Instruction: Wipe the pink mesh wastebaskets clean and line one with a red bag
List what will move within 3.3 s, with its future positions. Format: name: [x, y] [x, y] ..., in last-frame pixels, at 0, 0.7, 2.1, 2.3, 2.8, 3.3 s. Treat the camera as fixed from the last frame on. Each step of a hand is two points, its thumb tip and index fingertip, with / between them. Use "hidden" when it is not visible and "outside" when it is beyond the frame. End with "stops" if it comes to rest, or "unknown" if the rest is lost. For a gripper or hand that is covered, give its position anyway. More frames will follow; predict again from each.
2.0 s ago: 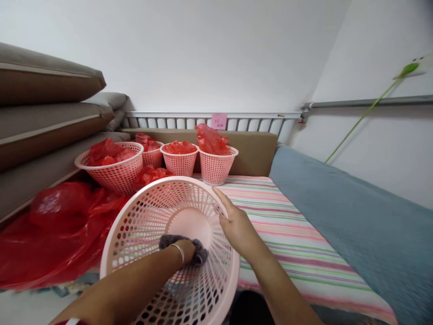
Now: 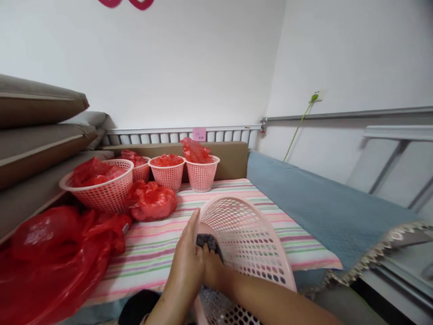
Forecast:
pink mesh wastebasket: [242, 264] [238, 247] [220, 259] [222, 259] [227, 257] [231, 255]
grey cleaning cloth: [203, 243] [200, 236] [200, 257] [188, 254] [202, 236] hidden
left hand: [196, 249]/[196, 209] [190, 244]/[193, 209] [178, 239]/[178, 207] [179, 240]/[181, 208] [183, 243]/[185, 210] [187, 236]/[188, 205]

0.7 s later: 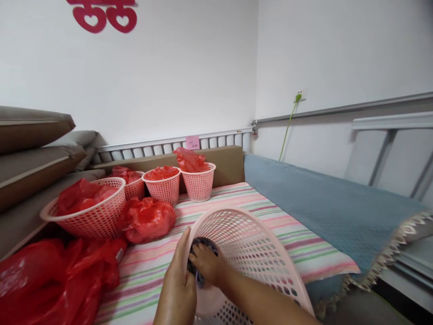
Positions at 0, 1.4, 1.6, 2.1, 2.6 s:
pink mesh wastebasket: [245, 271] [225, 290] [228, 289] [234, 287] [237, 284]
grey cleaning cloth: [202, 256] [205, 282] [190, 281] [205, 256] hidden
left hand: [189, 274]/[190, 229] [175, 269]/[172, 229] [176, 270]/[176, 230] [181, 274]/[181, 231] [185, 264]/[184, 225]
right hand: [195, 264]/[189, 257] [198, 282]/[197, 279] [187, 281]/[187, 285] [200, 259]/[202, 246] unknown

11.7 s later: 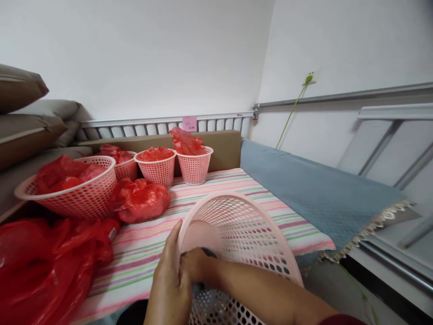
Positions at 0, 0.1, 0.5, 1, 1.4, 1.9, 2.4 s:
pink mesh wastebasket: [238, 262] [238, 262] [239, 267] [246, 287] [252, 292] [254, 296] outside
grey cleaning cloth: [197, 257] [196, 258] [203, 247] [214, 196] [201, 226] [256, 221] [209, 240]
left hand: [181, 265]/[179, 224] [181, 265]/[179, 224] [180, 257]/[180, 218] [183, 262]/[184, 219] [187, 279]/[191, 236] [185, 296]/[182, 246] [204, 246]/[203, 232]

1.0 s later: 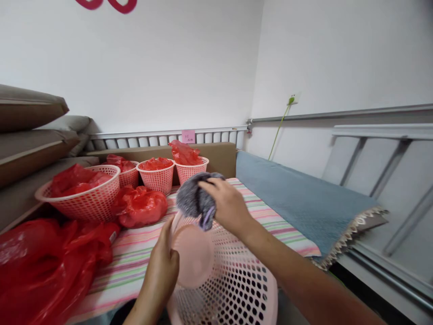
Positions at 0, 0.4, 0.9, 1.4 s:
pink mesh wastebasket: [222, 269] [225, 272] [228, 277] [219, 294]
grey cleaning cloth: [199, 197] [189, 221] [237, 221] [195, 231]
left hand: [174, 250]/[176, 216] [176, 262]/[181, 229] [174, 275]/[173, 237] [190, 235]/[190, 225]
right hand: [208, 199]/[198, 185] [189, 213]/[184, 212] [245, 220]/[237, 211] [193, 224]/[191, 223]

